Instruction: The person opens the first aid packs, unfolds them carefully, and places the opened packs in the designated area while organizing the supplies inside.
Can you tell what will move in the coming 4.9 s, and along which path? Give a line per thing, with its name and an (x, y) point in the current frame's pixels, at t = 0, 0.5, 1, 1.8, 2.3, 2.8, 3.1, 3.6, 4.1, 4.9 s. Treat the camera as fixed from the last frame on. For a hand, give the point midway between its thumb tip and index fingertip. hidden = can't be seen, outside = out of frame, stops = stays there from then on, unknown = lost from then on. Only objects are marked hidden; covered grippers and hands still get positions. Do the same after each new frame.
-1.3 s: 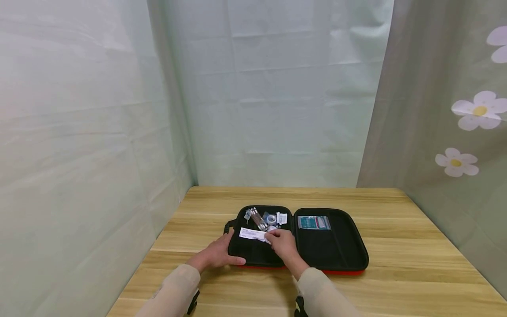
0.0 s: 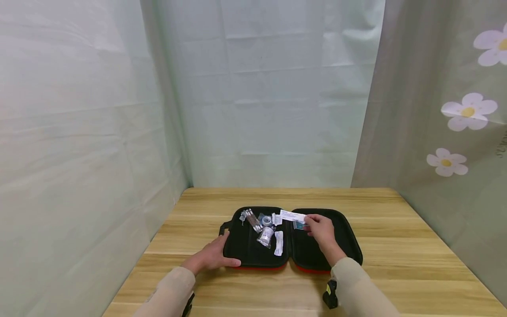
long white flat packet: (294, 216) (316, 213) (332, 216) (343, 226) (345, 230) (345, 231) (343, 231) (339, 232) (329, 233) (318, 234)
right hand: (297, 218) (320, 216) (337, 218) (349, 227) (350, 230) (350, 231) (349, 231) (343, 231) (334, 234) (324, 236)

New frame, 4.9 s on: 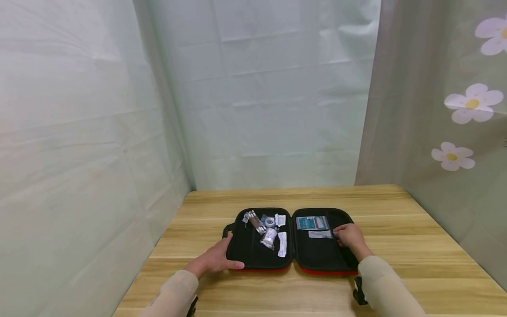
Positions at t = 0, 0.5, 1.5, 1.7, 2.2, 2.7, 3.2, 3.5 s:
right hand: (328, 235) (326, 232) (325, 225) (328, 225) (321, 221) (306, 224) (292, 224) (277, 221)

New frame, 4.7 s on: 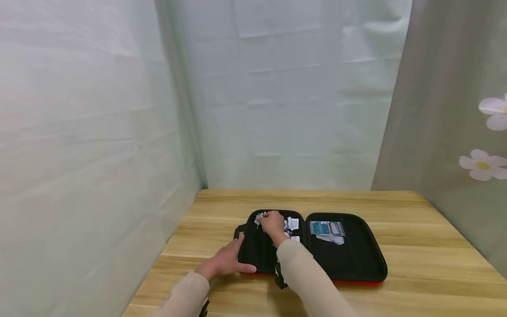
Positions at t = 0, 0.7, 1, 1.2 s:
small teal and white wipe packet: (258, 219) (258, 220) (263, 220) (272, 218)
right hand: (250, 221) (253, 220) (259, 218) (265, 218)

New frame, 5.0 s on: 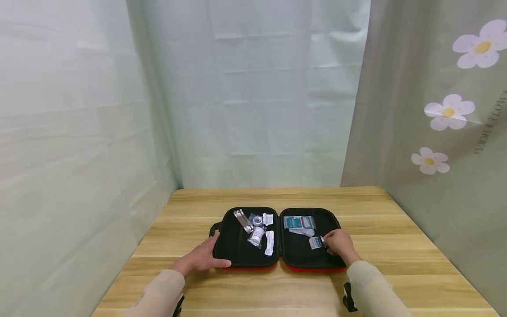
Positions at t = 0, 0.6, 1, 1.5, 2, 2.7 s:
right hand: (317, 245) (315, 244) (315, 245) (317, 242) (310, 232) (284, 222)

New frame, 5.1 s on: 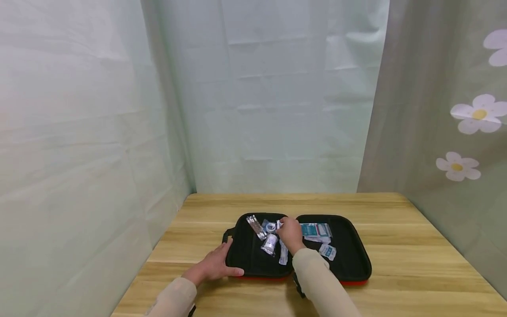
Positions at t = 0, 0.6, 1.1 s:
right hand: (269, 228) (272, 225) (281, 221)

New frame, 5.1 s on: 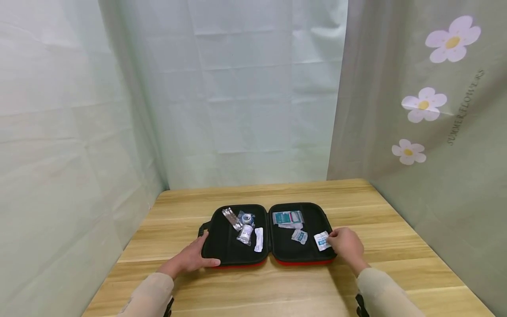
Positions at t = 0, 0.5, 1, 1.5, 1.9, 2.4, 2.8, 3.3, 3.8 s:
square white and blue wipe packet: (322, 240) (316, 249) (308, 249) (301, 249) stops
right hand: (322, 243) (317, 251) (312, 250) (304, 240) (311, 239) (312, 225) (315, 230) (319, 243) (320, 246)

